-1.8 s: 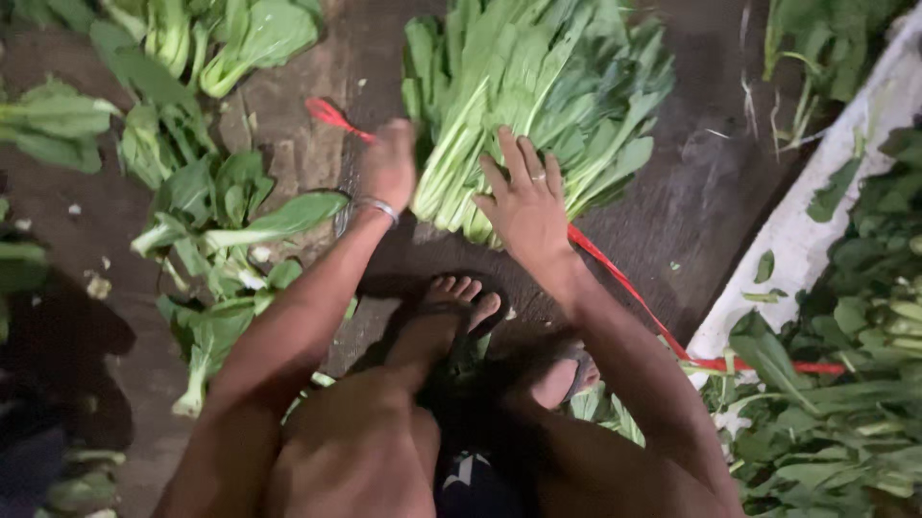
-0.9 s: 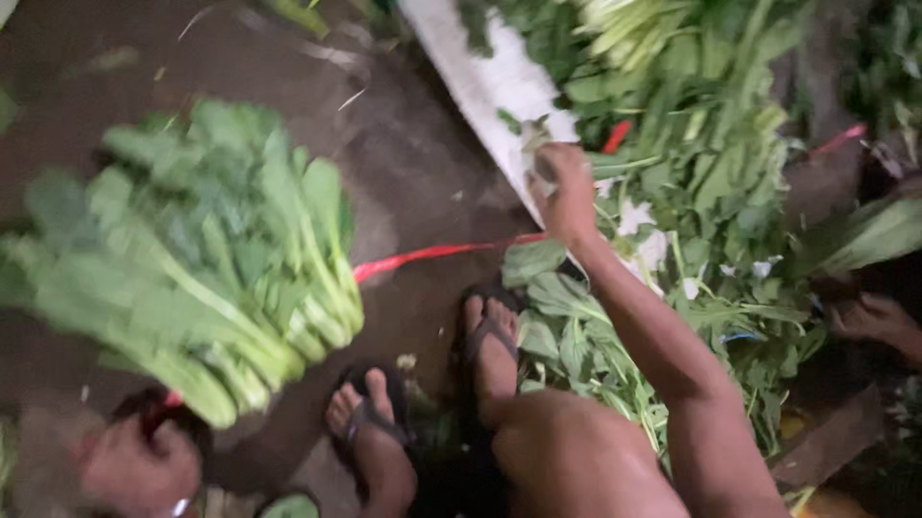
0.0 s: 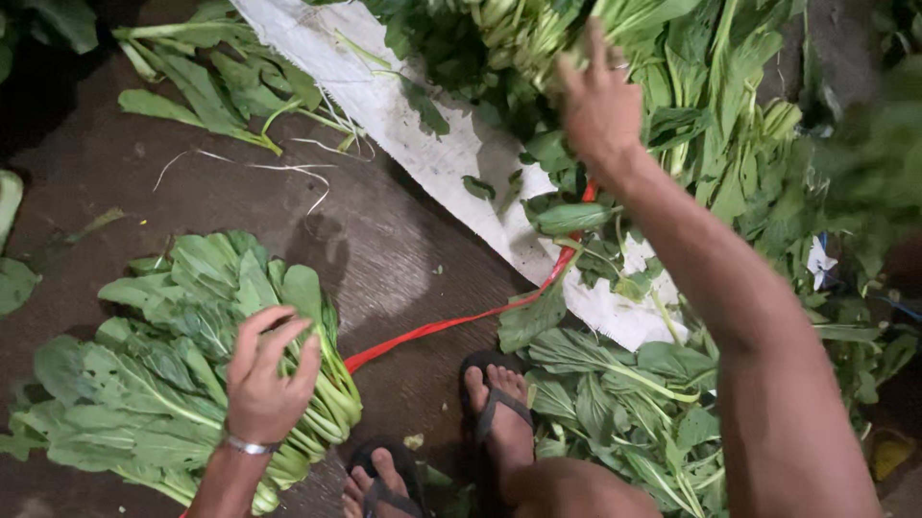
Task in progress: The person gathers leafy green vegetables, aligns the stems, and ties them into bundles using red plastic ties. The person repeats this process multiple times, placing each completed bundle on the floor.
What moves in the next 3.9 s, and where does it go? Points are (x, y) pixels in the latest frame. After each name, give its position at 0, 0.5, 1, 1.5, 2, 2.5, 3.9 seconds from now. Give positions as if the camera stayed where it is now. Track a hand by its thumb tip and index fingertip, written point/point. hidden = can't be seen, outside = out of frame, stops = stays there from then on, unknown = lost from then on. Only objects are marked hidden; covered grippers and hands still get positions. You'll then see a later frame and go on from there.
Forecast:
bunch of leafy greens: (612, 22) (744, 29) (693, 205) (536, 257) (452, 299) (421, 268) (392, 272)
left hand: (314, 339)/(300, 321) (397, 296)/(392, 277) (495, 299)/(500, 282) (488, 262)/(522, 290) (435, 375)/(458, 320) (429, 354)/(439, 326) (404, 331)/(426, 314)
right hand: (590, 88)/(571, 58) (769, 68)/(776, 28) (822, 318)/(847, 273) (592, 328)/(588, 272) (530, 352)/(541, 327) (590, 365)/(584, 340) (596, 477)/(584, 413)

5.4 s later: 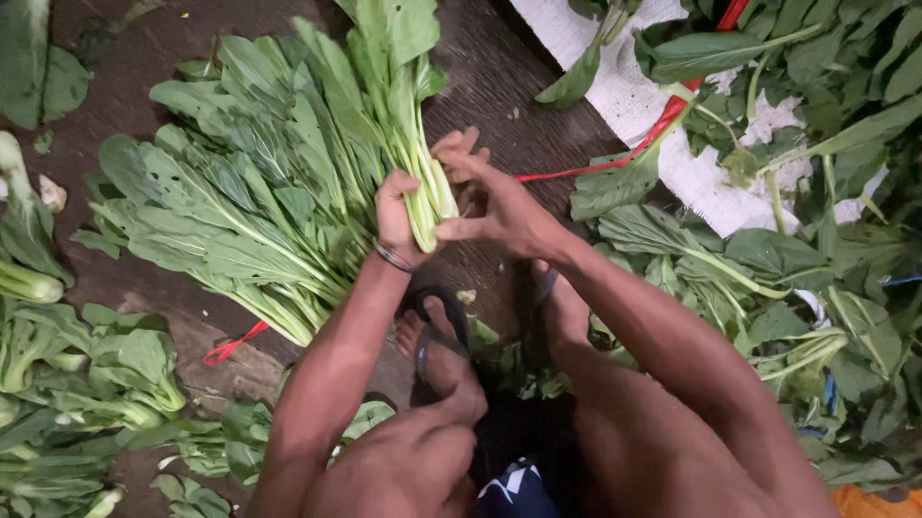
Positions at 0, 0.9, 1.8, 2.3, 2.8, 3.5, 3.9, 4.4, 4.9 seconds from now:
bunch of leafy greens: (396, 115) (402, 73) (384, 38) (385, 49) (400, 46) (476, 30) (457, 70) (455, 77) (456, 81)
left hand: (416, 179)/(458, 137) (426, 114)/(454, 122) (443, 123)/(446, 129) (440, 125)/(440, 141) (451, 123)/(449, 139) (475, 126)/(509, 138) (463, 151)/(500, 145) (458, 159)/(500, 158) (454, 179)/(484, 150)
right hand: (444, 239)/(436, 169) (509, 296)/(539, 222) outside outside outside (556, 146)/(554, 103) (513, 202)/(515, 151) (508, 179)/(506, 148) (497, 213)/(504, 199)

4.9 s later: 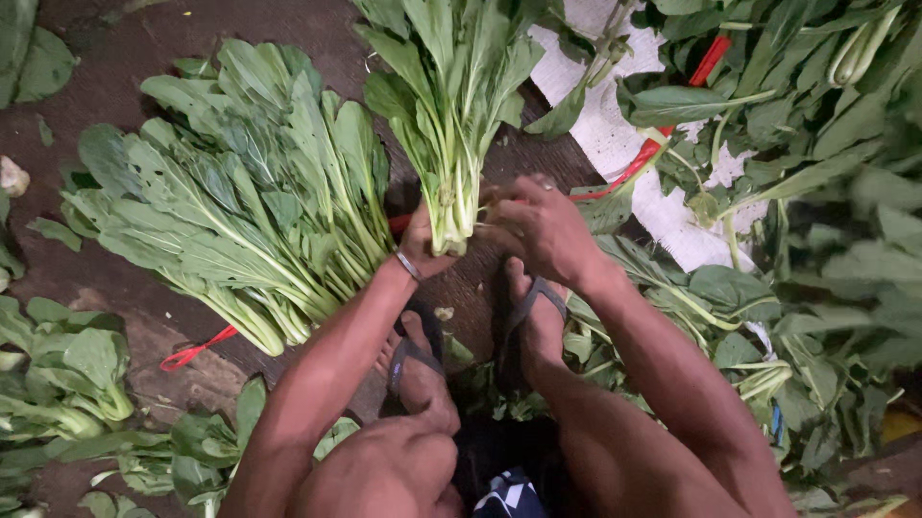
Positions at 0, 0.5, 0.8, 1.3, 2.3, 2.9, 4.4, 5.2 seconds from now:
bunch of leafy greens: (451, 108) (446, 109) (458, 109) (458, 111) (469, 113) (464, 119) stops
left hand: (442, 201)/(472, 176) (435, 177)/(476, 171) (456, 182)/(496, 174) (435, 166)/(487, 166) (463, 168)/(495, 177) (461, 160)/(497, 168) (465, 189)/(492, 191) (461, 187)/(503, 181)
right hand: (484, 237)/(491, 224) (528, 317)/(535, 302) (524, 278)/(516, 220) (517, 197)/(505, 185) (531, 266)/(561, 206) (664, 74)/(669, 80) (506, 185)/(508, 170) (539, 149)/(543, 141)

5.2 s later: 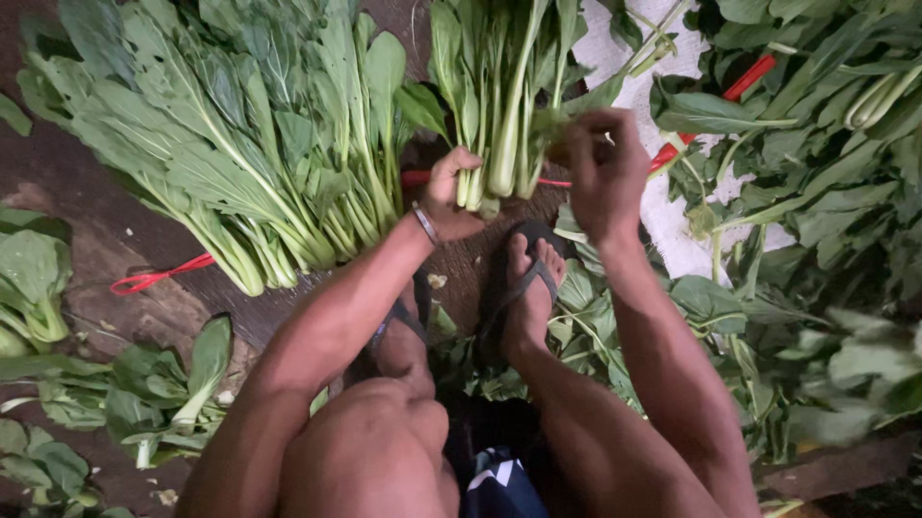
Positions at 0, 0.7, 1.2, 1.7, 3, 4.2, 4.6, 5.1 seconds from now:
bunch of leafy greens: (501, 86) (492, 93) (486, 92) (480, 95) (491, 97) (502, 90) (471, 79) (544, 88)
left hand: (478, 155)/(522, 158) (473, 157)/(517, 153) (462, 154)/(500, 152) (449, 150)/(506, 138) (477, 141)/(530, 126) (502, 165)/(520, 171) (476, 139)/(507, 138) (539, 207)/(537, 188)
right hand: (576, 130)/(582, 122) (608, 134)/(631, 134) (519, 168)/(518, 133) (582, 255)/(575, 208) (512, 191)/(523, 158) (553, 135)/(552, 155) (584, 167)/(563, 181) (577, 213)/(575, 174)

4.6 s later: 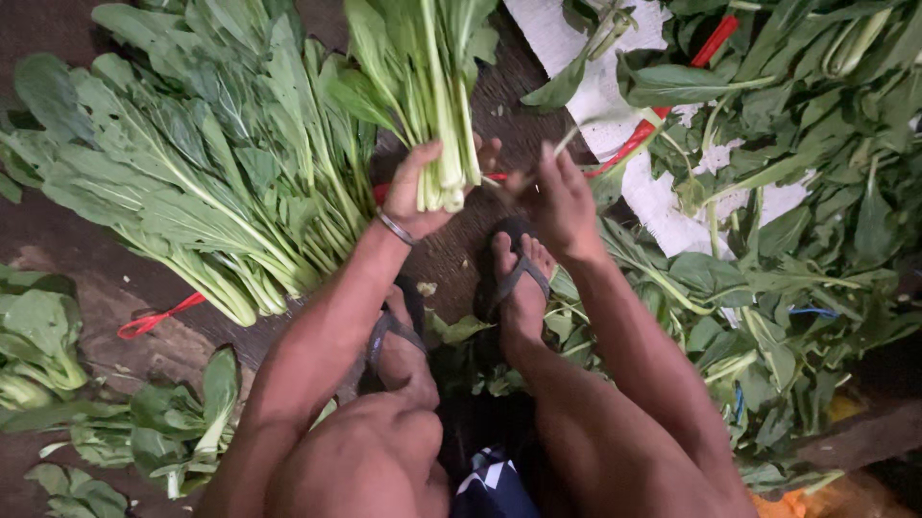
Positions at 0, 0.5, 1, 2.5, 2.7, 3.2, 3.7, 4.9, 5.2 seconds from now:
bunch of leafy greens: (425, 86) (497, 84) (540, 147) (247, 184) (236, 181) (213, 151) stops
bunch of leafy greens: hidden hidden hidden hidden hidden hidden hidden (630, 30) (515, 14)
left hand: (438, 145)/(472, 139) (511, 204)/(511, 184) (478, 112)/(483, 82) (297, 255)/(237, 236) (290, 257)/(230, 243) (255, 248)/(211, 249) unknown
right hand: (551, 158)/(534, 174) (549, 205)/(547, 165) (496, 153)/(502, 118) (317, 240)/(320, 147) (312, 236)/(309, 139) (424, 132)/(441, 81) (814, 49)/(844, 54) (554, 189)/(603, 161) (499, 237)/(528, 197)

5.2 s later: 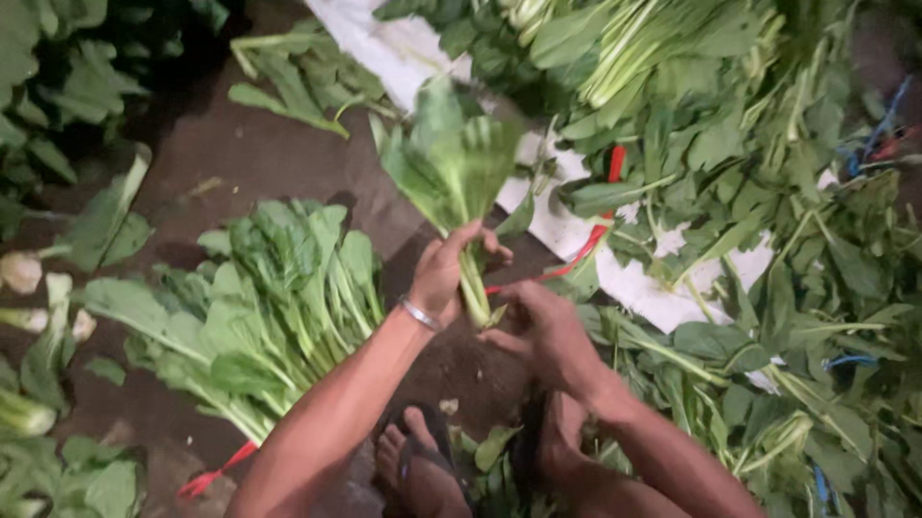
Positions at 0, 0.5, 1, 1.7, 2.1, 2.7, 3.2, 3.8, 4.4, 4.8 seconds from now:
bunch of leafy greens: (454, 187) (382, 178) (419, 195) (433, 194) (462, 186) (464, 211) (427, 180) (441, 203) (348, 177) (381, 209)
left hand: (471, 222)/(485, 244) (414, 200)/(412, 203) (453, 264)/(450, 246) (445, 230)/(448, 236) (462, 231)/(486, 246) (475, 288)/(497, 278) (461, 266)/(479, 241) (454, 267)/(481, 276) (396, 221)/(402, 211) (405, 280)/(414, 255)
right hand: (483, 339)/(499, 302) (630, 383)/(631, 365) (592, 105)/(627, 78) (849, 8)/(847, 10) (486, 281)/(499, 230) (492, 312)/(508, 248) (500, 261)/(520, 223) (472, 312)/(474, 280) (671, 442)/(656, 408) (615, 140)/(616, 131)

